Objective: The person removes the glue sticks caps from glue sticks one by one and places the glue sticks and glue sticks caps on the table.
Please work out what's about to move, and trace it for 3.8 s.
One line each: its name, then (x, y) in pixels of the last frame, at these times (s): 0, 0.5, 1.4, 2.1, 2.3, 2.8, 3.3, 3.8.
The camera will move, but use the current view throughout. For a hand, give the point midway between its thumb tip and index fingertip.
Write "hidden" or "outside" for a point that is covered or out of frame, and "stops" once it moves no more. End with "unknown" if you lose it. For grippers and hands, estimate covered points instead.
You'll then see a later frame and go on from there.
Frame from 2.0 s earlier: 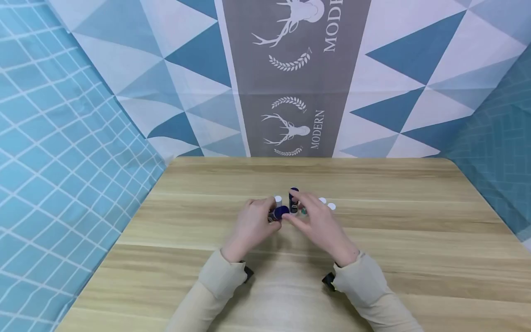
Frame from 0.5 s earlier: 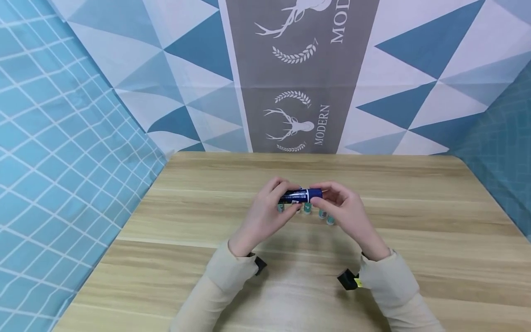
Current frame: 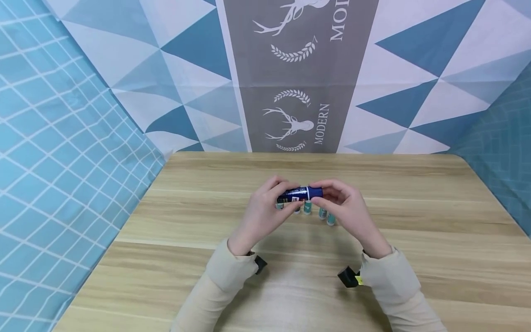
dark blue glue stick: (293, 196) (293, 195) (293, 193) (288, 188) (284, 184) (272, 175) (265, 171) (264, 175)
dark blue glue stick cap: (315, 193) (316, 193) (320, 191) (323, 187) (327, 185) (341, 177) (349, 174) (352, 176)
left hand: (296, 197) (295, 196) (295, 195) (288, 188) (285, 184) (272, 174) (263, 169) (262, 175)
right hand: (308, 193) (309, 193) (313, 193) (317, 189) (322, 185) (336, 175) (345, 171) (347, 172)

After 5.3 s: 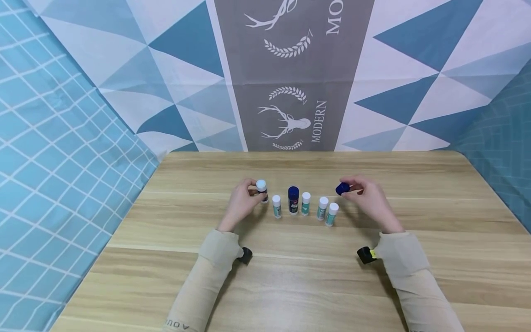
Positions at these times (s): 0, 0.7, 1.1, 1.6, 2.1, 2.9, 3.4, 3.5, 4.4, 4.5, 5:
left hand: (258, 192) (258, 193) (259, 193) (260, 194) (260, 194) (261, 194) (257, 196) (256, 201) (270, 210) stops
right hand: (340, 188) (341, 195) (342, 197) (341, 199) (341, 197) (343, 195) (346, 193) (346, 192) (330, 184) (326, 184) (295, 192)

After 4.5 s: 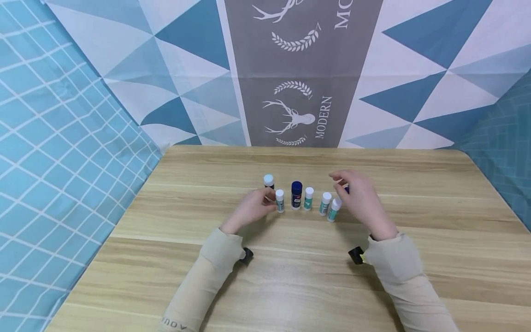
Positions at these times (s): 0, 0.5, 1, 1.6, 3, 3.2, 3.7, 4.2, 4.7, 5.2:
teal and white glue stick: (280, 205) (280, 203) (282, 206) (285, 210) (282, 185) (285, 182) (291, 184) stops
white glue stick cap: (280, 194) (279, 194) (282, 196) (285, 201) (302, 184) (305, 182) (312, 184) (312, 185) (315, 184) (317, 183)
left hand: (274, 206) (277, 207) (278, 210) (282, 215) (280, 189) (283, 186) (288, 187) (289, 188) (288, 186) (286, 182)
right hand: (330, 180) (300, 187) (287, 195) (281, 200) (300, 186) (302, 182) (303, 183) (304, 185) (306, 185) (309, 184)

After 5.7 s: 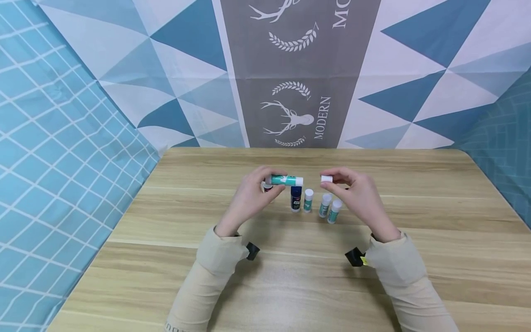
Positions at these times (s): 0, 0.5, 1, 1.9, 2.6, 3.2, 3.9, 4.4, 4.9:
teal and white glue stick: (285, 181) (274, 176) (267, 170) (257, 180) (259, 192) stops
white glue stick cap: (327, 179) (335, 175) (343, 175) (353, 189) (355, 202) stops
left hand: (280, 181) (270, 177) (263, 172) (253, 185) (255, 195) (254, 198) (254, 199) (256, 193) (256, 187)
right hand: (318, 180) (327, 175) (334, 175) (349, 190) (352, 205) (352, 206) (352, 207) (351, 202) (352, 190)

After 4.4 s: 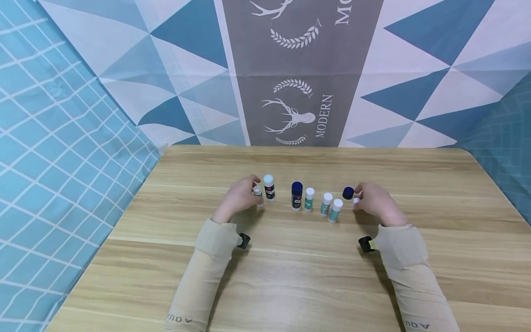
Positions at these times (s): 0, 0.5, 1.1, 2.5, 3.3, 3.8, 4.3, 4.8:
dark blue glue stick cap: (297, 187) (297, 187) (297, 187) (297, 187) (297, 188) (295, 189) (300, 188) (310, 186)
left hand: (257, 191) (257, 186) (269, 183) (292, 199) (295, 200) (292, 203) (292, 200) (295, 193)
right hand: (353, 201) (353, 189) (346, 180) (300, 191) (293, 189) (287, 192) (291, 193) (300, 190)

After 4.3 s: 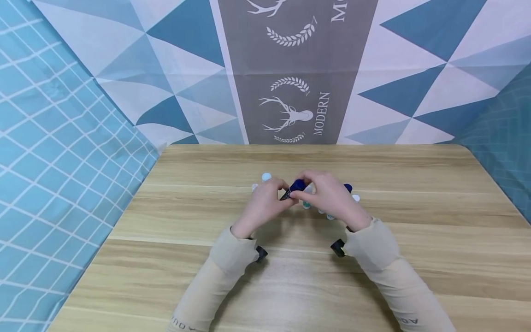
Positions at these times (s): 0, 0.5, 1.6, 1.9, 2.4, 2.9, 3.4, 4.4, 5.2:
dark blue glue stick: (287, 195) (289, 189) (291, 188) (290, 184) (289, 182) (290, 178) (290, 177) (293, 188) (289, 189)
dark blue glue stick cap: (298, 186) (307, 184) (311, 183) (321, 176) (324, 175) (331, 170) (336, 170) (335, 183) (333, 192)
left hand: (290, 198) (292, 191) (295, 189) (290, 187) (290, 178) (292, 177) (291, 178) (290, 187) (286, 188)
right hand: (288, 191) (298, 188) (304, 184) (314, 178) (315, 176) (326, 171) (332, 171) (331, 184) (328, 194)

